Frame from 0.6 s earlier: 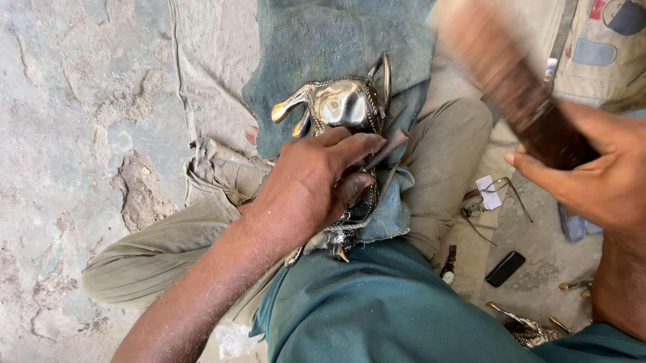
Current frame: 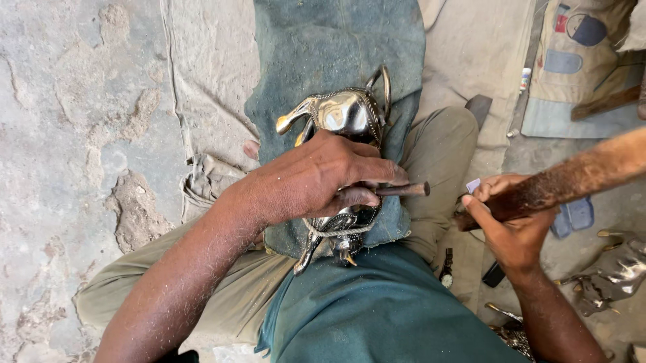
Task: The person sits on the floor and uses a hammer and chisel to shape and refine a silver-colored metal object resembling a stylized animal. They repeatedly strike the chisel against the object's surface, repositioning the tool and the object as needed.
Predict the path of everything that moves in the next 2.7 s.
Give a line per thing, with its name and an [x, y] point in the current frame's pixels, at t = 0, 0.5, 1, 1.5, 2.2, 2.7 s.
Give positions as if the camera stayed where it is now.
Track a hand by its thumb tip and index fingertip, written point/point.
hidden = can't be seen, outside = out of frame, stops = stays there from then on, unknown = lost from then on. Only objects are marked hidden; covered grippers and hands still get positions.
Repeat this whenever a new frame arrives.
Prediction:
wooden mallet stick: [560, 184] [483, 198] [582, 191] [546, 188] [575, 230] [582, 171]
metal chisel: [398, 190] [391, 194] [377, 175] [399, 179] [401, 197] [381, 178]
left hand: [379, 206]/[407, 175] [378, 209]/[408, 181] [369, 197]/[385, 162] [381, 193]/[409, 165] [377, 191]/[415, 185] [373, 191]/[389, 161]
right hand: [466, 197]/[484, 187] [489, 203]/[500, 192] [507, 204]/[535, 188] [462, 229]/[478, 218] [463, 220]/[484, 217] [481, 203]/[497, 197]

